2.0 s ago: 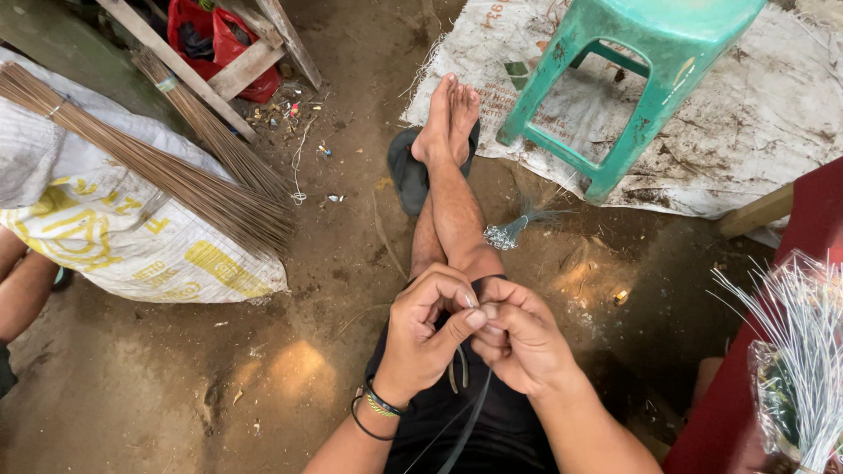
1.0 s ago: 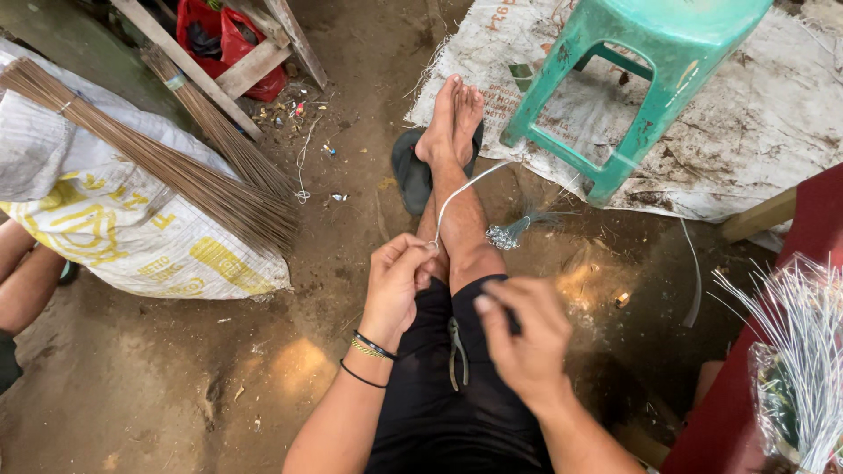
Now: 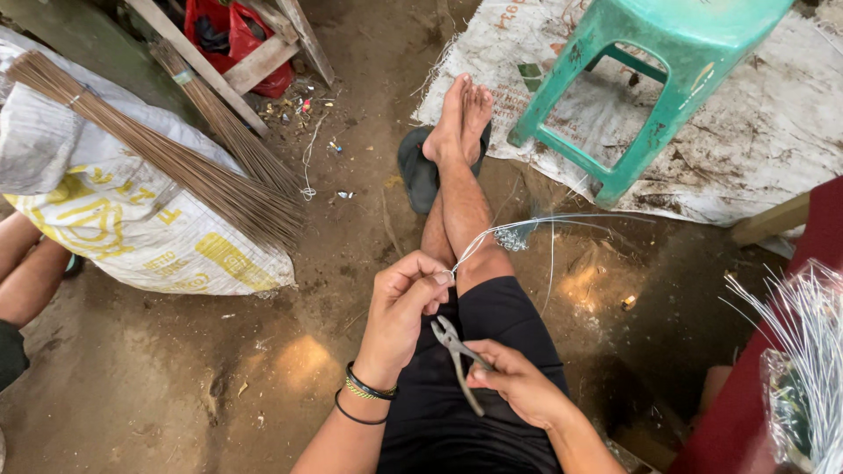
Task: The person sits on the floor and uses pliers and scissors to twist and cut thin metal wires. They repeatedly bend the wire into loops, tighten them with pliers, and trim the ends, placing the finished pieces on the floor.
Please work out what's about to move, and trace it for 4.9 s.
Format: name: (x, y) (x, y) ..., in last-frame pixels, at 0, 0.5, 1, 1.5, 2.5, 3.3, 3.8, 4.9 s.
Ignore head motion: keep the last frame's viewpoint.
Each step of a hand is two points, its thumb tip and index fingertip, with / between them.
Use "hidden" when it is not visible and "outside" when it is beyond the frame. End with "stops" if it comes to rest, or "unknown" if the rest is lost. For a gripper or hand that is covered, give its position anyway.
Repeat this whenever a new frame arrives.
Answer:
metal pliers: (457, 353) (457, 344) (504, 327) (502, 328) (498, 318) (512, 333) (521, 348) (519, 341)
twisted thin wire strands: (516, 224) (535, 273) (553, 289) (564, 315) (547, 277) (573, 329) (596, 352) (582, 268)
left hand: (441, 277)/(447, 284) (464, 302)/(464, 310) (477, 317)/(477, 323) (485, 334)/(484, 342) (490, 316)/(483, 315) (495, 348)/(497, 367) (510, 369)/(509, 393) (511, 359)/(508, 364)
right hand: (475, 378)/(464, 354) (445, 348)/(452, 336) (491, 323)/(490, 301) (482, 308)/(494, 293) (470, 325)/(483, 313) (487, 308)/(502, 298) (487, 323)/(506, 305) (490, 334)/(506, 311)

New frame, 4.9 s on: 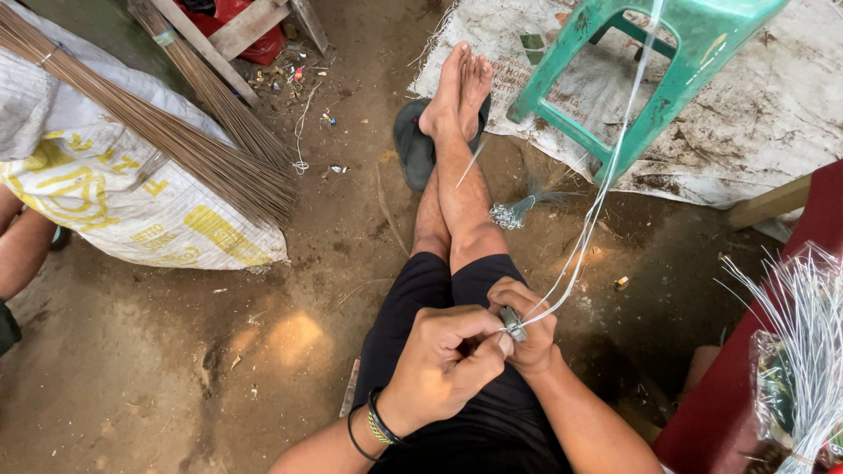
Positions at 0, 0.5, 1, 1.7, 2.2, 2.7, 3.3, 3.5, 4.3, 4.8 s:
metal pliers: (512, 324) (499, 315) (489, 309) (485, 308) (483, 303) (467, 322) (467, 355) stops
twisted thin wire strands: (580, 250) (534, 218) (513, 220) (516, 215) (509, 209) (503, 220) (541, 271) (479, 306) (520, 301) (544, 346)
left hand: (504, 343)/(501, 348) (482, 318)/(481, 321) (477, 306)/(463, 310) (470, 298)/(471, 312) (469, 299)/(463, 302) (448, 287)/(447, 292) (455, 308)/(451, 321) (464, 307)/(458, 317) (504, 313)/(502, 323) (534, 347)/(540, 356)
right hand: (483, 317)/(500, 293) (482, 311)/(485, 302) (473, 314)/(476, 301) (468, 322)/(464, 305) (474, 317)/(478, 314) (465, 339)/(472, 325) (503, 327)/(512, 306) (488, 309)/(490, 297) (520, 317)/(525, 281) (556, 344)/(561, 339)

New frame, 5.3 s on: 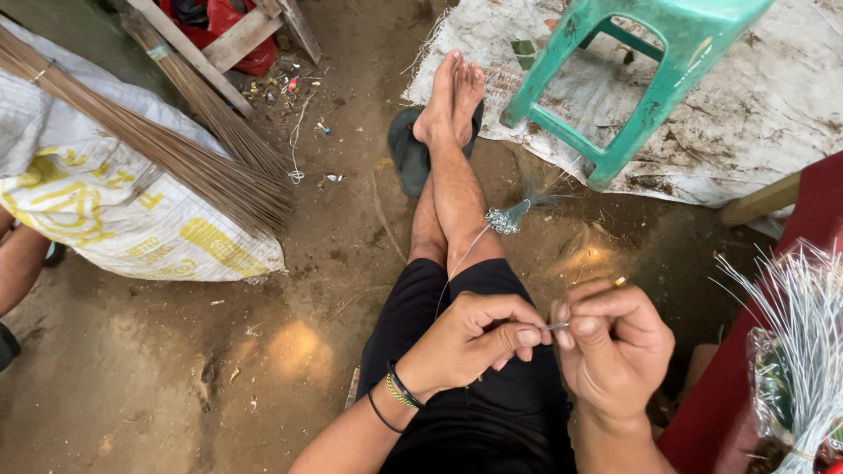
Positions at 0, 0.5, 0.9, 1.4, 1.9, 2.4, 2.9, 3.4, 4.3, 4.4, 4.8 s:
red-handled scissors: hidden (838, 468) (838, 468) (838, 468) (838, 468) (838, 468) (838, 468) (838, 468) outside outside outside
twisted thin wire strands: (556, 325) (558, 287) (469, 246) (473, 225) (446, 243) (430, 237) (417, 250) (422, 273) (613, 261) (616, 269) (611, 282)
left hand: (535, 332)/(544, 338) (468, 309)/(470, 307) (384, 214)/(388, 206) (431, 251)/(378, 218) (467, 287)/(472, 282) (431, 237)/(436, 238) (397, 193)/(402, 192) (415, 183)/(417, 181) (587, 286)/(594, 282) (586, 293)/(595, 289) (573, 303)/(585, 307)
right hand: (583, 318)/(584, 315) (671, 262)/(663, 270) (552, 309)/(548, 288) (481, 313)/(476, 314) (468, 319)/(473, 311) (468, 346)/(476, 346) (460, 371)/(467, 371) (441, 390)/(450, 382) outside outside outside

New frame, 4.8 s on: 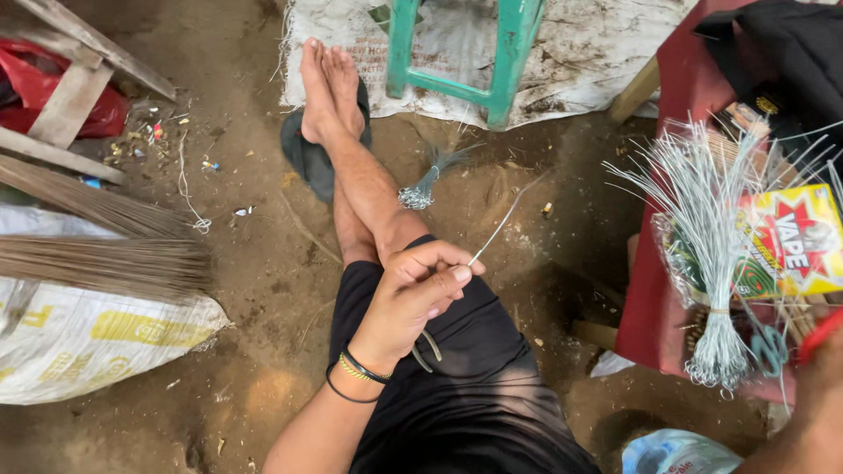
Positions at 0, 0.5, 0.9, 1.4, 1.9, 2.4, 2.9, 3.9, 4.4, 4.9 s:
red-handled scissors: (819, 336) (538, 361) (488, 345) (488, 346) (491, 352) (485, 360) (465, 349) (811, 270) (790, 265) (790, 265)
twisted thin wire strands: (490, 240) (480, 267) (465, 292) (467, 305) (468, 321) (456, 334) (334, 394) (415, 321) (474, 328) (628, 209)
left hand: (463, 274)/(476, 271) (446, 301)/(459, 299) (438, 319)/(449, 320) (442, 325)/(455, 325) (447, 332)/(451, 311) (435, 352)/(469, 322) (372, 297)/(388, 258) (363, 214)/(357, 178) (390, 208)/(386, 172) (391, 226)/(393, 202)
right hand: (799, 334)/(832, 332) (536, 382)/(513, 329) (478, 376)/(467, 323) (478, 380)/(476, 337) (477, 363)/(471, 336) (478, 371)/(468, 350) (456, 369)/(472, 338) (783, 305)/(811, 302) (610, 341)/(605, 298) (740, 340)/(728, 328)

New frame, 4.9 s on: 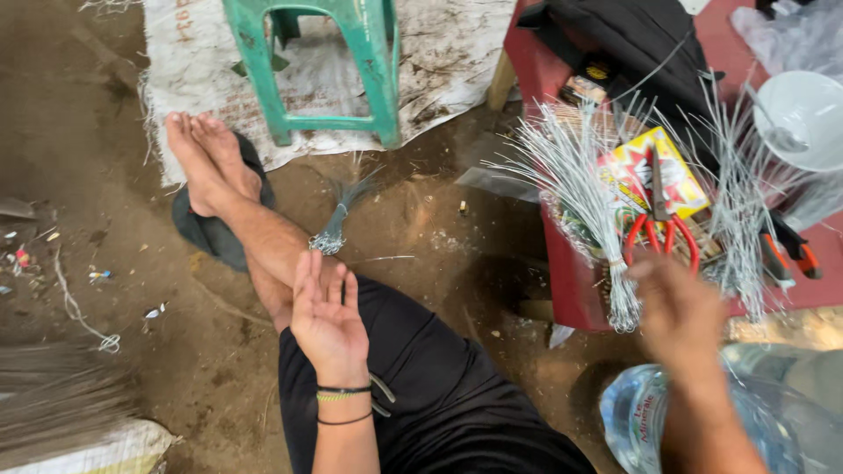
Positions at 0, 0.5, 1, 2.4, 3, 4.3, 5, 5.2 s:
short looped wire strands: hidden hidden hidden (355, 232) (359, 242) (345, 458) (339, 456) (346, 458)
single thin wire: (382, 258) hidden hidden (305, 279) (302, 283) (288, 406) (324, 341) (321, 336)
left hand: (309, 280)/(307, 252) (353, 294)/(357, 268) (355, 299)/(358, 277) (308, 293)/(308, 285) (316, 295)/(317, 285) (286, 442)/(247, 407) (311, 357)/(289, 330) (304, 355)/(283, 325)
right hand: (651, 281)/(639, 273) (667, 219)/(682, 199) (481, 396)/(460, 384) (354, 227)/(352, 225) (360, 241)/(358, 228) (318, 381)/(288, 385) (349, 339)/(336, 334) (350, 332)/(338, 325)

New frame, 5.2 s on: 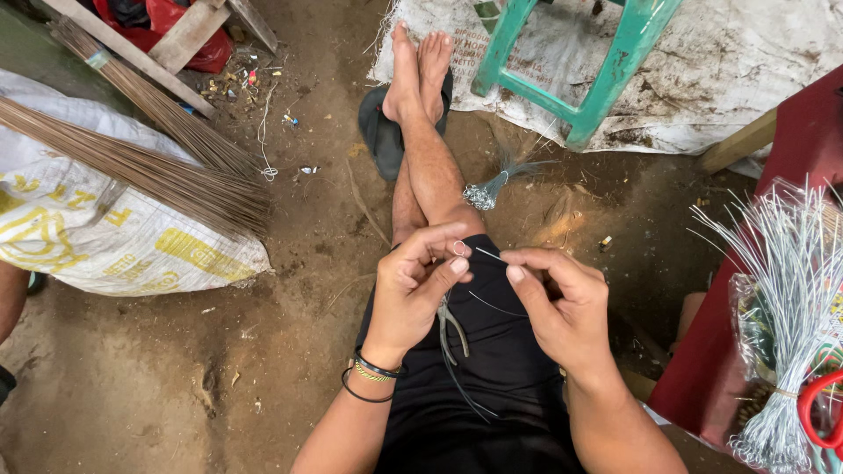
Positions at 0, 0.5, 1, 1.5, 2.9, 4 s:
short looped wire strands: (450, 362) (451, 361) (456, 353) (481, 302) (472, 236) (501, 286)
left hand: (464, 262)/(463, 228) (478, 280)/(476, 255) (488, 284)/(482, 264) (477, 229)/(467, 224) (461, 201)/(448, 203) (493, 279)/(497, 262)
right hand: (515, 268)/(511, 255) (513, 275)/(508, 265) (508, 278)/(502, 265) (487, 258)/(490, 218) (484, 264)/(493, 215) (502, 283)/(511, 274)

